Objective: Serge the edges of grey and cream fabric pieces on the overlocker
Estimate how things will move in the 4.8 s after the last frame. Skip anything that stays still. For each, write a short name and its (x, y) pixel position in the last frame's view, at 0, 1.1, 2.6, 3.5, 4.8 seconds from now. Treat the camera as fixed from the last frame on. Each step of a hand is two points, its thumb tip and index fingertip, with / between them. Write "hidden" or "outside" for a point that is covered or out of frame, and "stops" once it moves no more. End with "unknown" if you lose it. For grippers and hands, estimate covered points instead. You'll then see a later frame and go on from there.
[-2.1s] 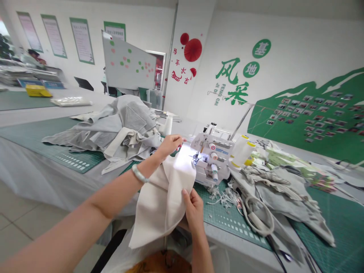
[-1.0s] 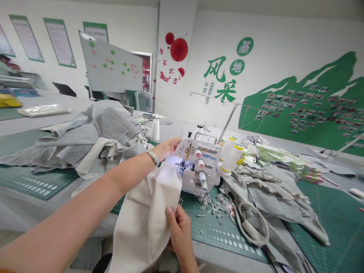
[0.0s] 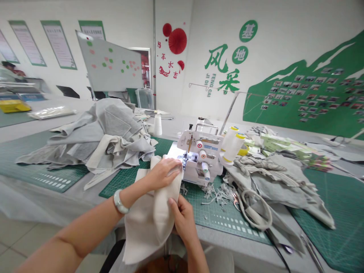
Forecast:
cream fabric piece: (156, 205) (155, 205) (156, 202) (155, 206) (152, 211)
left hand: (179, 173)/(185, 166) (179, 178)/(184, 172) (190, 136)/(190, 137) (179, 166)/(183, 168) (176, 167)/(181, 170)
right hand: (171, 200)/(168, 206) (167, 205)/(165, 213) (167, 205)/(168, 215) (167, 204)/(165, 211) (167, 204)/(167, 211)

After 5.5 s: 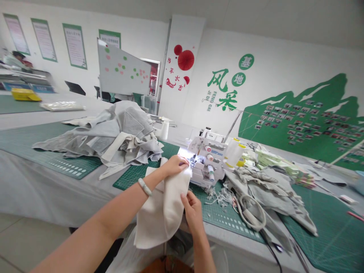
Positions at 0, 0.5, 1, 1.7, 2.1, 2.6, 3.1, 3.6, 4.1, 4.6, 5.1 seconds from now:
cream fabric piece: (164, 201) (164, 202) (166, 199) (165, 199) (166, 198) (167, 197) (168, 192) (170, 193) (172, 189) (171, 187) (172, 184)
left hand: (187, 166)/(190, 168) (188, 166)/(191, 167) (188, 165)/(190, 165) (188, 168)/(191, 169) (190, 170)/(192, 170) (188, 170)/(191, 168) (186, 179)/(189, 172) (186, 175)/(189, 168) (185, 176)/(190, 171) (185, 176)/(190, 172) (187, 173)/(190, 169)

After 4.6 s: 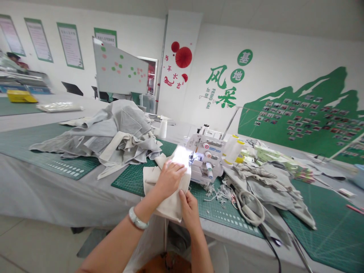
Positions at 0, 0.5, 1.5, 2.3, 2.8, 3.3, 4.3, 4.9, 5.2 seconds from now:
cream fabric piece: (169, 185) (170, 182) (171, 175) (171, 170) (171, 167) (171, 165) (172, 161) stops
left hand: (183, 173)/(189, 169) (185, 171)/(188, 166) (187, 171)/(189, 169) (187, 173)/(188, 168) (186, 171)/(188, 168) (186, 169)/(188, 166) (185, 166)/(187, 164) (187, 170)/(188, 167) (184, 165)/(185, 165)

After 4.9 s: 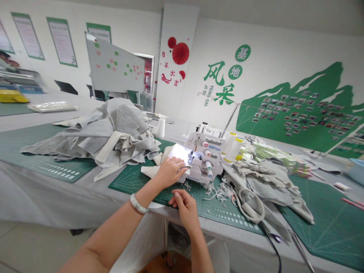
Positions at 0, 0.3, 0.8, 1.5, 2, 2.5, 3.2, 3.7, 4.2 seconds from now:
cream fabric piece: (169, 161) (169, 159) (169, 159) (168, 164) (170, 182) stops
left hand: (187, 169)/(187, 167) (184, 164)/(184, 165) (181, 163)/(182, 164) (167, 188)/(178, 178) (178, 174)/(181, 174) (196, 137)/(194, 139) (200, 139)/(202, 138) (199, 139)/(200, 141) (194, 132)/(195, 136)
right hand: (177, 192)/(171, 193) (176, 192)/(171, 193) (176, 192)/(171, 194) (173, 191)/(171, 187) (175, 192)/(170, 195) (176, 193)/(175, 202) stops

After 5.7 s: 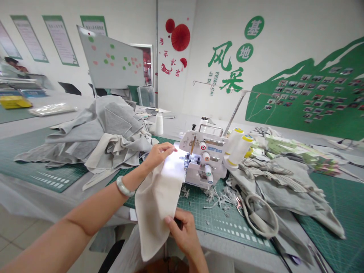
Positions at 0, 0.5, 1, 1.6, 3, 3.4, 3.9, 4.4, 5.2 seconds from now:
cream fabric piece: (160, 197) (159, 200) (160, 198) (157, 204) (157, 207) (156, 208) (155, 207) (155, 205) (157, 202)
left hand: (175, 150)/(178, 153) (196, 132)/(194, 136) (183, 133)/(183, 136) (178, 177)/(183, 177) (181, 187)/(185, 177) (179, 187)/(184, 178) (177, 188)/(183, 179) stops
right hand: (166, 216)/(171, 233) (167, 216)/(170, 231) (168, 216)/(168, 229) (164, 215)/(169, 229) (170, 216)/(172, 230) (169, 216)/(173, 231) (168, 216)/(169, 229) (169, 214)/(167, 222) (168, 213)/(166, 220)

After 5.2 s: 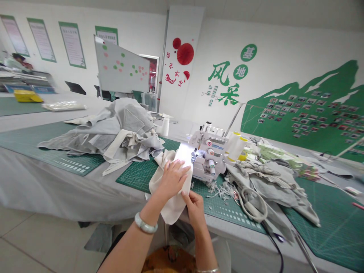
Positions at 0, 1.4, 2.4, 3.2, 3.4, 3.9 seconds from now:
cream fabric piece: (172, 184) (172, 176) (173, 168) (174, 164) (175, 163) (175, 161)
left hand: (186, 175)/(191, 168) (180, 172)/(187, 164) (189, 172)/(191, 166) (188, 167)/(191, 165) (187, 166)/(190, 163) (184, 162)/(189, 159)

